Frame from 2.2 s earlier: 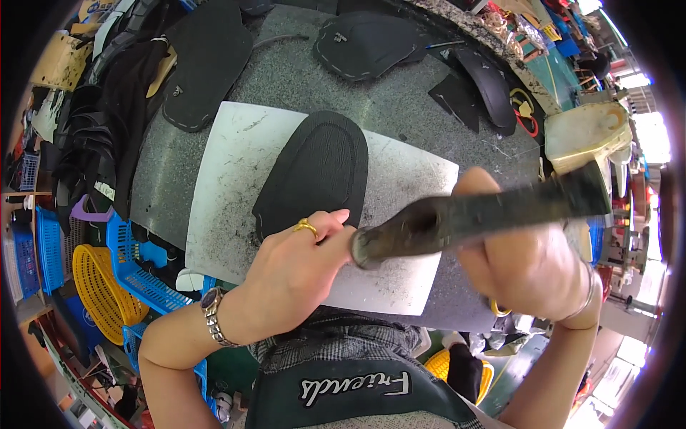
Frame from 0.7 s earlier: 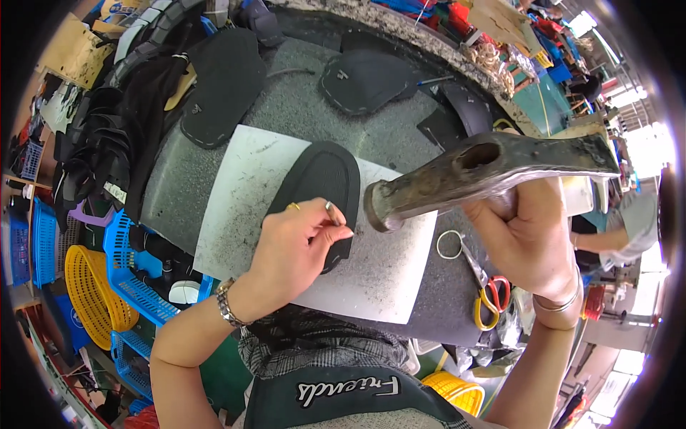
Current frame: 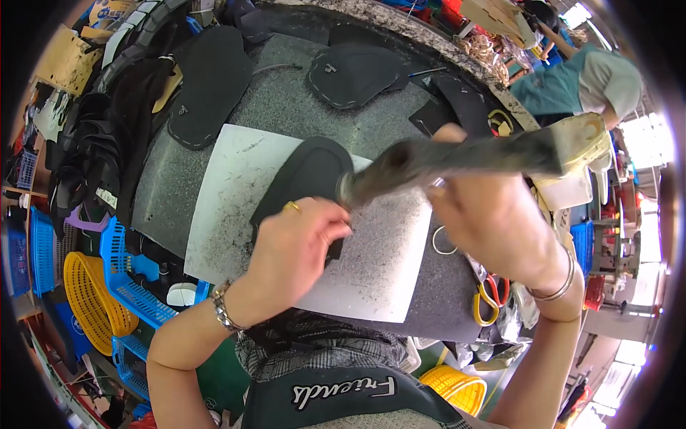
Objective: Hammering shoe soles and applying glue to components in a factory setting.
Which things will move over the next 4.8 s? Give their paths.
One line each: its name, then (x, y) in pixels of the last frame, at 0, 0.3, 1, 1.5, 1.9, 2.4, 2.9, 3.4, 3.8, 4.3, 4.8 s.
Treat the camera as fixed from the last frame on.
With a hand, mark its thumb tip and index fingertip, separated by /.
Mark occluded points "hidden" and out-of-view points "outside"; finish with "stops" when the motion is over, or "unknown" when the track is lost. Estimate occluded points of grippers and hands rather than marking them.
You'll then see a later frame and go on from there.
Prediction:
metal hammer: (445, 161) (467, 124) (434, 196) (432, 230) (432, 231) (428, 222) (382, 245) (405, 215) (463, 236) (488, 226) (473, 221)
small metal punch: (315, 204) (313, 200) (302, 198) (224, 187) (252, 216) (245, 232) (267, 254) (287, 247) (289, 236) (308, 262) (300, 242)
black shoe sole: (305, 191) (310, 194) (316, 201) (307, 206) (310, 206) (286, 223) (285, 234) (285, 227) (289, 224) (283, 223) (281, 220)
left hand: (336, 224)/(336, 219) (331, 213)/(324, 214) (322, 224)/(330, 215) (248, 211)/(232, 187) (278, 239)/(245, 223) (270, 286)/(257, 240) (264, 267)/(271, 248) (298, 262)/(294, 255) (301, 252)/(296, 251) (311, 267)/(305, 260) (304, 252)/(301, 247)
right hand: (434, 193)/(423, 166) (450, 157)/(453, 127) (433, 211)/(423, 186) (432, 253)/(423, 226) (427, 257)/(427, 225) (412, 245)/(411, 206) (393, 259)/(367, 215) (402, 267)/(402, 223) (458, 274)/(458, 239) (465, 270)/(486, 220) (449, 281)/(446, 254)

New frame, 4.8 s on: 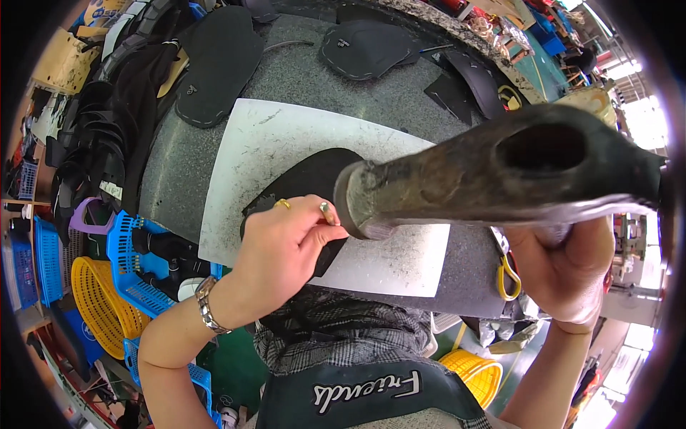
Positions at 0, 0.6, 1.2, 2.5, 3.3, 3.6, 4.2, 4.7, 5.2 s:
metal hammer: (514, 177) (496, 177) (487, 163) (483, 145) (467, 136) (451, 160) (427, 210) (450, 169) (430, 209)
small metal punch: (328, 214) (323, 187) (328, 169) hidden (340, 144) (329, 244) (290, 147) (262, 229) (272, 231)
black shoe sole: (305, 193) (319, 206) (318, 214) (311, 201) (334, 222) (286, 188) (361, 188) (333, 194) (333, 194)
left hand: (332, 225)/(330, 220) (331, 213)/(336, 198) (339, 202)/(343, 189) (356, 188)/(356, 181) (357, 168)/(354, 153) (307, 235)/(326, 200) (295, 176)/(303, 169) (271, 243)/(277, 230) (282, 246)/(288, 237)
right hand: (493, 243)/(493, 211) (498, 234)/(487, 199) (493, 215)/(487, 179) (495, 184)/(493, 147) (493, 178)/(481, 142) (467, 192)/(466, 171) (445, 230)/(438, 207) (483, 191)/(478, 175) (433, 230)/(450, 217)

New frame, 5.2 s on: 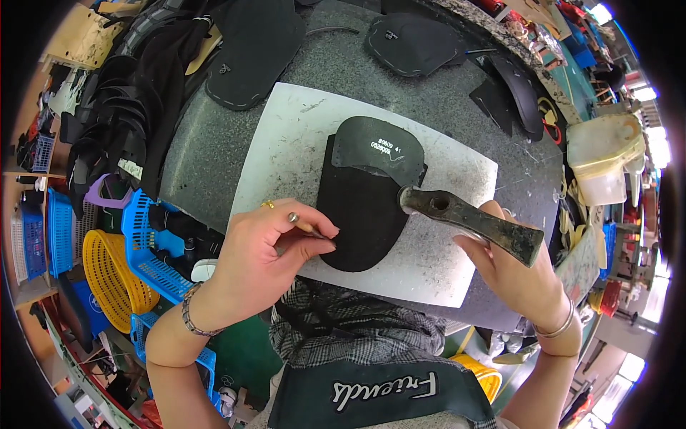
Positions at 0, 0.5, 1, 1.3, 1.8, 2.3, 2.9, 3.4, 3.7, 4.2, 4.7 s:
metal hammer: (466, 219) (486, 187) (529, 230) (521, 231) (450, 224) (523, 220) (544, 206) (551, 216) (500, 251) (528, 225) (532, 222)
small metal punch: (305, 226) (335, 246) (331, 225) (336, 236) (332, 219) (340, 220) (344, 227) (350, 231) (345, 213) (355, 211) hidden
left hand: (314, 243)/(322, 234) (329, 251)/(338, 245) (340, 243)/(335, 241) (340, 249)/(344, 247) (332, 244)/(340, 240) (348, 240)/(343, 240) (353, 245)/(350, 243) (359, 245)/(354, 243) (365, 240)/(359, 240) (370, 240)/(365, 233) (372, 240)/(369, 234)
right hand: (467, 240)/(485, 230) (465, 235)/(463, 193) (497, 257)/(503, 223) (506, 256)/(529, 211) (453, 248)/(442, 214) (498, 245)/(505, 213) (507, 245)/(516, 205) (511, 261)/(526, 214) (498, 263)/(489, 233) (503, 258)/(500, 219) (512, 256)/(519, 218)

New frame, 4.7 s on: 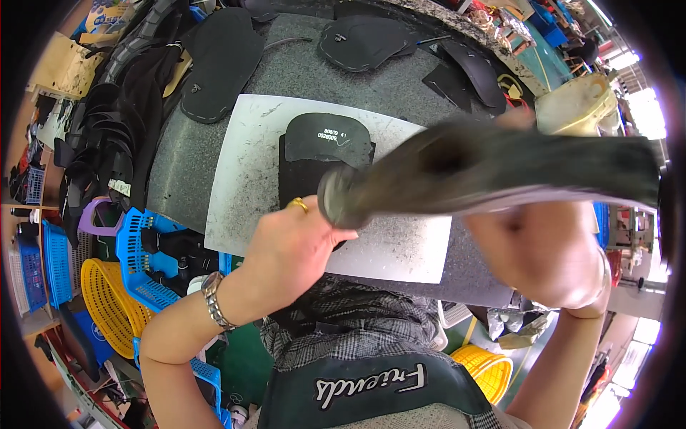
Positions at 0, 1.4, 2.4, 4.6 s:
metal hammer: (477, 172) (480, 147) (478, 114) (423, 151)
small metal punch: hidden (332, 180) (329, 154) (292, 111)
black shoe sole: (322, 175) (324, 174) (325, 185) (319, 195)
left hand: (338, 225)/(334, 219) (350, 204)/(344, 193) (352, 179)/(343, 168) (309, 154)/(283, 122)
right hand: (467, 211)/(459, 168) (476, 184)/(457, 145) (470, 162)/(455, 120) (440, 176)/(445, 155)

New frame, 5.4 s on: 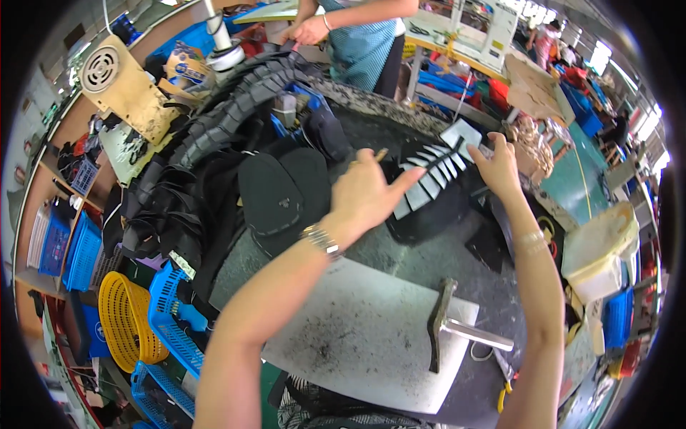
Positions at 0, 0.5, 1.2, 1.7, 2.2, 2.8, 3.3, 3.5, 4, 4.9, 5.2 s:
small metal punch: (379, 157) hidden hidden hidden hidden hidden hidden hidden (249, 308) (249, 339) (245, 342)
black strip with white segments: (434, 172) (392, 176) (363, 272) (364, 283) (371, 275) (371, 275) (371, 275) (371, 275) (358, 287) (332, 300) (348, 291)
yellow glue brush: hidden hidden hidden hidden hidden hidden (628, 259) (628, 259) (628, 259) (378, 286) (456, 260)
white plastic funnel: hidden hidden hidden hidden hidden hidden (580, 318) (561, 308) stops
stack of dark shoe pieces: (327, 131) (327, 131) (327, 131) (327, 131) (317, 128) (242, 88) (184, 202) (178, 237) hidden hidden hidden
left hand: (408, 180)/(362, 163) (320, 188)/(321, 171) (278, 302)/(269, 297) (266, 311)/(259, 299) (303, 112)/(287, 116) (219, 90)/(215, 92) (203, 224)/(206, 232) (204, 271)/(210, 277) (264, 318)/(264, 309) (281, 346)/(271, 334) (276, 348)/(265, 339)
right hand: (465, 154)/(484, 134) (485, 150)/(487, 149) (462, 255)/(456, 245) (631, 255)/(641, 241) (618, 261)/(625, 243) (617, 273)/(620, 257) (564, 342)/(567, 328) (595, 291)/(607, 286) (633, 282)/(636, 270) (394, 279)/(405, 275) (473, 248)/(480, 255)

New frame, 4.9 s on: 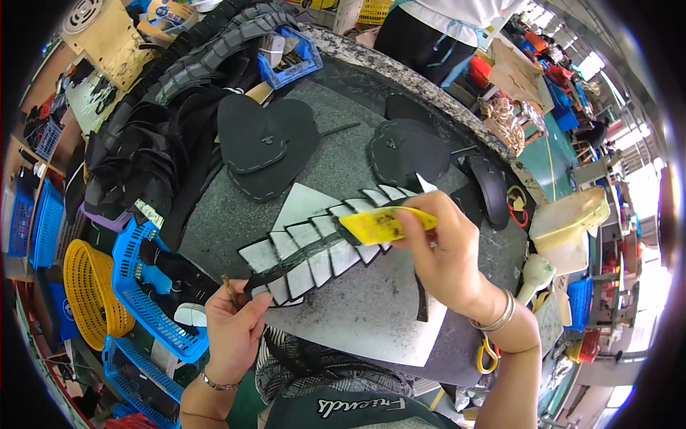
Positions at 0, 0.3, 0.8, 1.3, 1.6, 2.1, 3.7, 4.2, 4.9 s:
metal hammer: (422, 300) (422, 300) (422, 300) (422, 300) (422, 300) (422, 300) (422, 300) (422, 300) (458, 272)
small metal punch: (230, 291) (226, 294) (230, 302) (239, 308) (240, 312) (242, 318) hidden hidden (376, 133)
black strip with white segments: (322, 245) (340, 234) (345, 231) (338, 236) (330, 241) (319, 242) hidden hidden hidden
yellow glue brush: (384, 224) (453, 209) (452, 158) (418, 166) (372, 232) (323, 274) (517, 235) (611, 252) (607, 233)
left hand: (266, 297)/(254, 284) (261, 300)/(248, 290) (261, 307)/(245, 299) (270, 314)/(257, 304) (277, 308)/(271, 300) (272, 316)/(268, 312) (208, 371)/(203, 373) (106, 263)/(119, 259) (358, 151)/(381, 128)
right hand: (399, 219)/(410, 215) (467, 200)/(473, 208) (453, 153)/(465, 164) (421, 160)/(434, 163) (377, 255)/(389, 260) (357, 250)/(366, 249) (558, 230)/(552, 219) (612, 258)/(612, 259) (434, 312)/(445, 283)

